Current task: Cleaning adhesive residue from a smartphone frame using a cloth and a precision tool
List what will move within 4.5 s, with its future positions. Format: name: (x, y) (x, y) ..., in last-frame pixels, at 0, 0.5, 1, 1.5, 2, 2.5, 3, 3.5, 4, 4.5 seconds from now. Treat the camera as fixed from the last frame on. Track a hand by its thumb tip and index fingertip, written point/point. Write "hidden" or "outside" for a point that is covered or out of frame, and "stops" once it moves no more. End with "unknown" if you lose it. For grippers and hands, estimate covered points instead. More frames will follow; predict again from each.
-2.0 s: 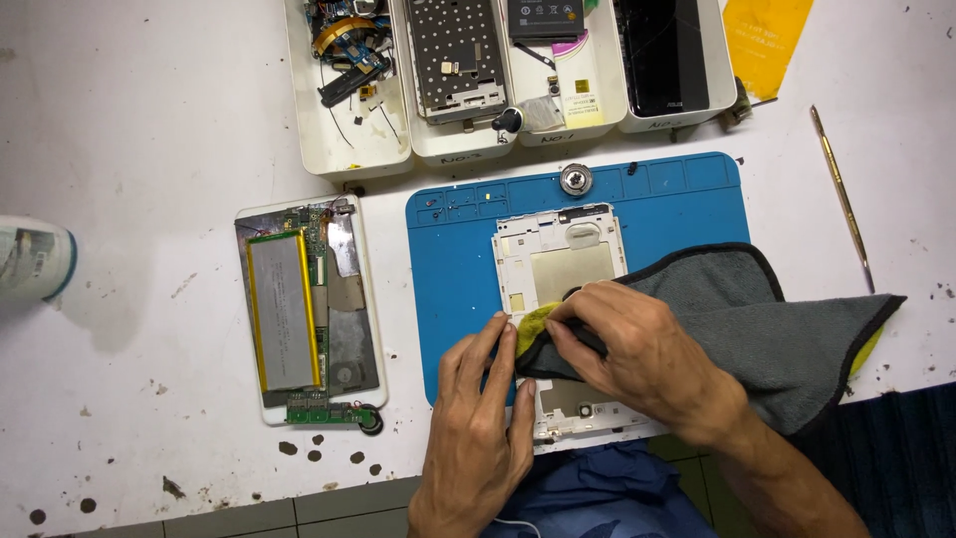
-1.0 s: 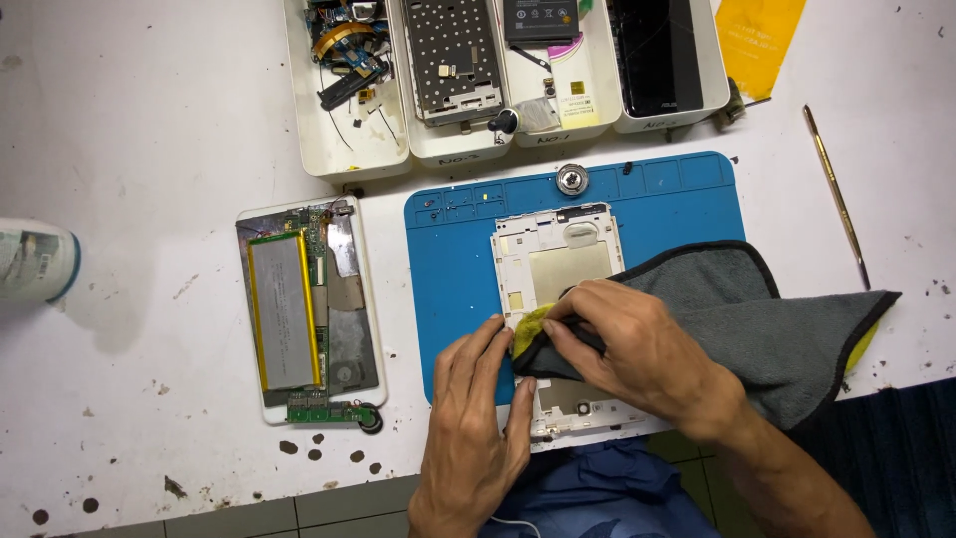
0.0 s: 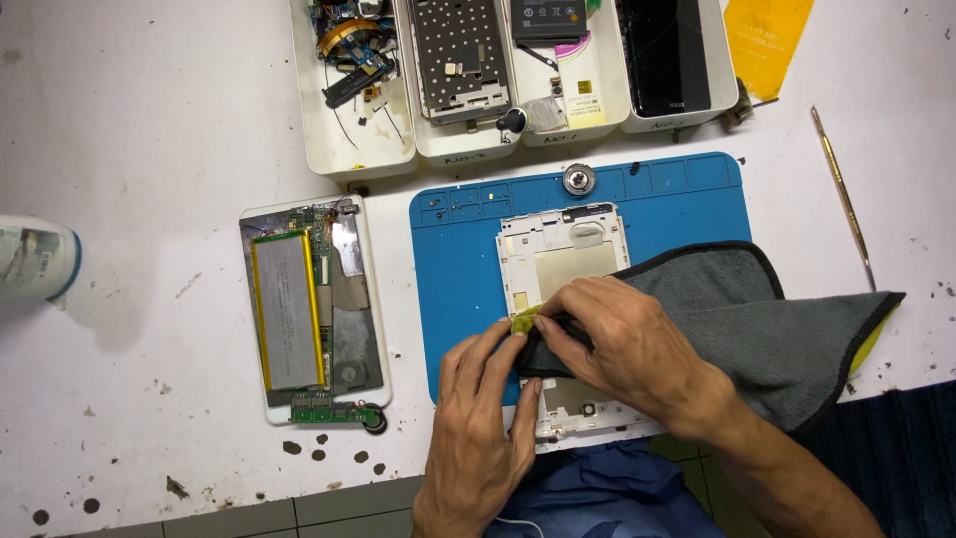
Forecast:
left hand: (538, 380)/(523, 333) (536, 379)/(523, 328) (538, 379)/(497, 317) (539, 380)/(490, 312) stops
right hand: (537, 322)/(555, 321) (545, 329)/(557, 325) (537, 325)/(549, 324) (531, 326)/(544, 321) (528, 321)/(542, 319) (529, 319)/(543, 319) (532, 319)/(547, 318) (534, 321)/(549, 321) (531, 325)/(543, 324) (535, 308)/(546, 301)

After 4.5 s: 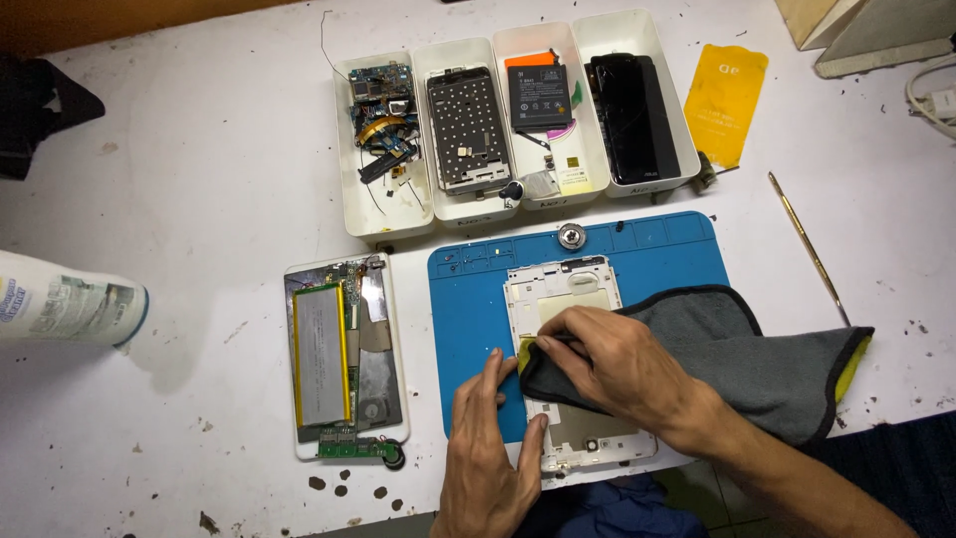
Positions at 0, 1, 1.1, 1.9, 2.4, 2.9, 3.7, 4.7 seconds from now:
grey and yellow microfiber cloth: (714, 359) (710, 353) (709, 354) (708, 347) (710, 329) (704, 315) (702, 309) (716, 317)
left hand: (541, 413)/(497, 349) (539, 413)/(523, 360) (539, 413)/(523, 359) (538, 415)/(522, 359) (538, 414)/(524, 360) (542, 413)/(507, 356) (542, 411)/(502, 351) (540, 405)/(511, 356)
right hand: (539, 345)/(548, 339) (541, 347)/(539, 334) (539, 341)/(539, 328) (526, 331)/(528, 327) stops

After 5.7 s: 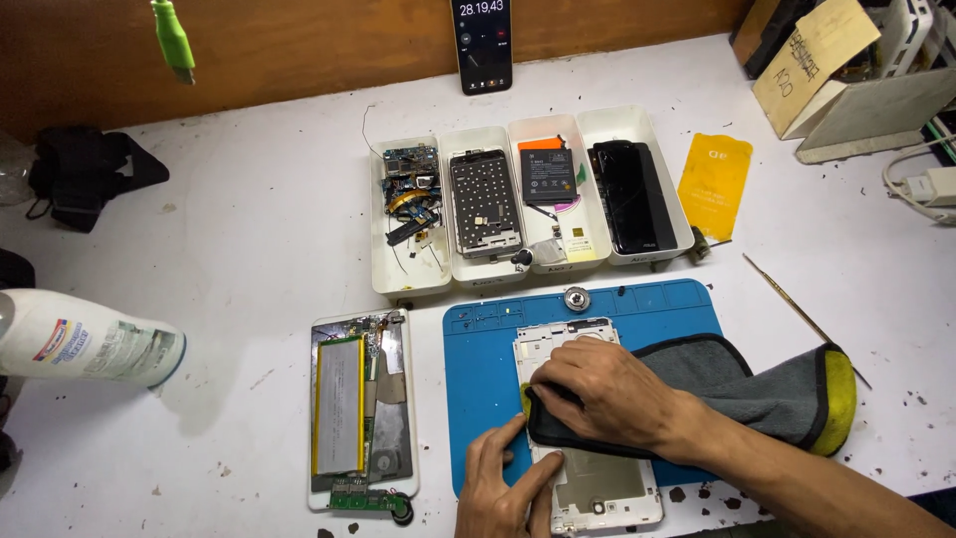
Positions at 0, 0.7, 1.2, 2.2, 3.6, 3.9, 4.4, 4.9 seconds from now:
right hand: (532, 391)/(537, 387) (533, 386)/(540, 381) (533, 387)/(536, 381) (533, 387)/(537, 381) (550, 395)/(548, 390) (562, 408)/(563, 405) (548, 401)/(555, 396) (543, 410)/(550, 405)

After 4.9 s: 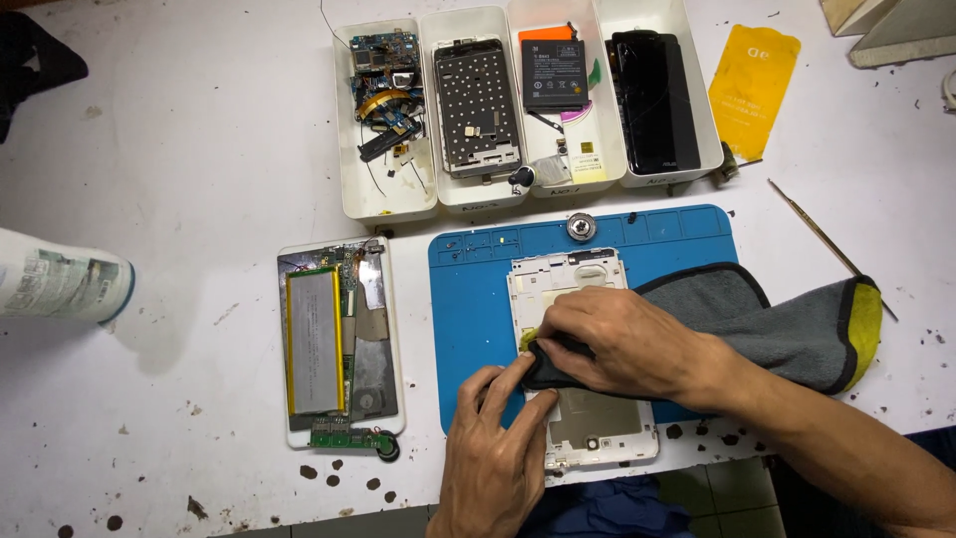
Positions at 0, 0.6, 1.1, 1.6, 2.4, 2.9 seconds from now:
right hand: (538, 346)/(546, 341) (540, 346)/(545, 341) (546, 318)/(550, 318) (541, 336)/(558, 339) (540, 343)/(551, 339) (540, 335)/(549, 334)

